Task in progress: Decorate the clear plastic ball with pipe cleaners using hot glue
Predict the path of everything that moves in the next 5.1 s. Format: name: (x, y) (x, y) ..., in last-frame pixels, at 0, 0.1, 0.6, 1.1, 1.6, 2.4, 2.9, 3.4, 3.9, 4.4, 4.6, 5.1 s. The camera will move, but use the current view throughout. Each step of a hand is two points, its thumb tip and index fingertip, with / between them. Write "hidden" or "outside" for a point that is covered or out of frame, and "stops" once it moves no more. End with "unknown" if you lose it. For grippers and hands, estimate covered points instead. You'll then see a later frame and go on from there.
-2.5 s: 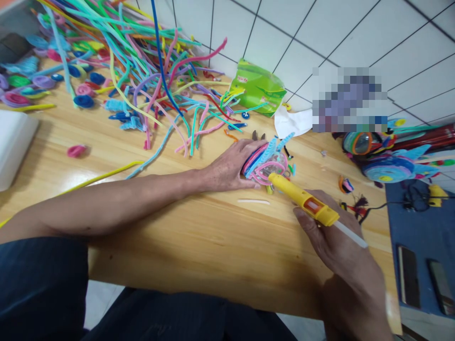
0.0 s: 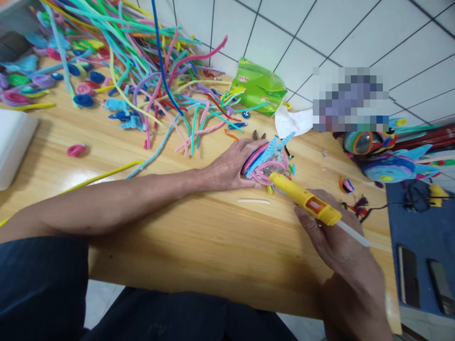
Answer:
yellow hot glue gun: (306, 199) (306, 200) (308, 199) (305, 199) (308, 200) (310, 199) (307, 198) (302, 200) (307, 201) (398, 182) (355, 171) (342, 178)
right hand: (298, 207)/(294, 199) (297, 207)/(293, 199) (299, 205)/(295, 199) (298, 207)/(294, 199) (299, 206)/(294, 198) (300, 207)/(295, 200) (298, 206)/(293, 198) (295, 208)/(290, 199) (298, 207)/(292, 197) (353, 188)/(349, 184) (338, 179)/(334, 175) (333, 191)/(341, 187)

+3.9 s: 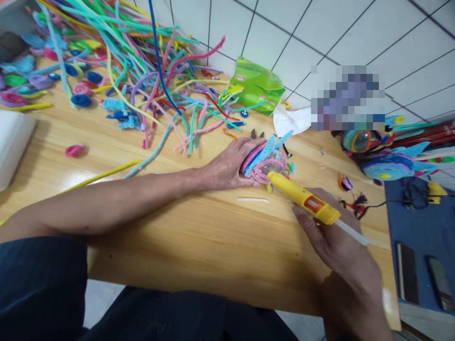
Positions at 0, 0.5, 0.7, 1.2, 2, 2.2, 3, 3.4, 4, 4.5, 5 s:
yellow hot glue gun: (304, 198) (393, 179) (352, 168) (340, 176) (344, 182) stops
short pale pink pipe cleaner piece: (252, 199) (252, 199) (252, 199) (252, 199) (270, 203) (284, 192) (279, 168) stops
left hand: (259, 192)/(269, 142) (258, 190)/(267, 141) (256, 192)/(265, 143) (256, 188)/(264, 143) (261, 188)/(270, 140) (261, 187)/(270, 141) (259, 188)/(271, 144) (257, 188)/(270, 144) (259, 175)/(271, 146) stops
right hand: (296, 205)/(290, 195) (351, 185)/(347, 182) (336, 177)/(333, 173) (332, 189)/(340, 185) (274, 208)/(272, 206) (292, 197)/(289, 191) (278, 167)/(276, 168) (276, 168)/(274, 170) (277, 166)/(274, 169) (276, 167)/(273, 170) (277, 167)/(276, 168)

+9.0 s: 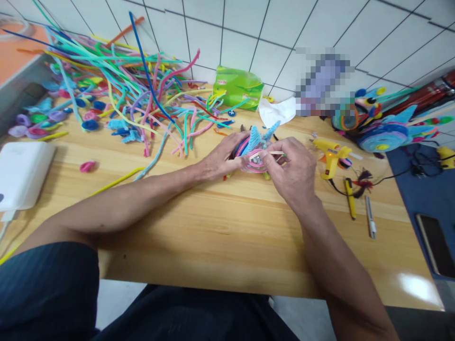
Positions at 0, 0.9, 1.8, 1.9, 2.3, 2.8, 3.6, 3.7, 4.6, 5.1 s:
right hand: (261, 150)/(264, 157) (262, 150)/(265, 158) (264, 150)/(266, 155) (265, 150)/(268, 155) (265, 152)/(267, 158) (269, 152)/(270, 156) (268, 155)/(268, 159) stops

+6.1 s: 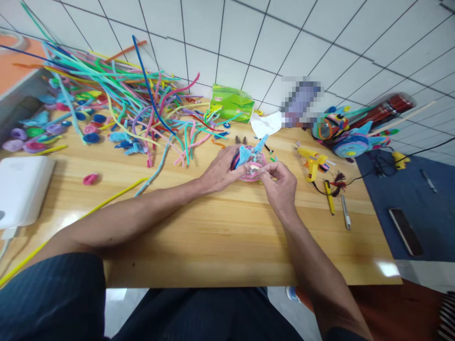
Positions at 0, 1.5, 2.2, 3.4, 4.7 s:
left hand: (252, 166)/(249, 149) (247, 171)/(249, 151) (249, 168)/(250, 152) (250, 176)/(250, 152) (249, 174)/(251, 152)

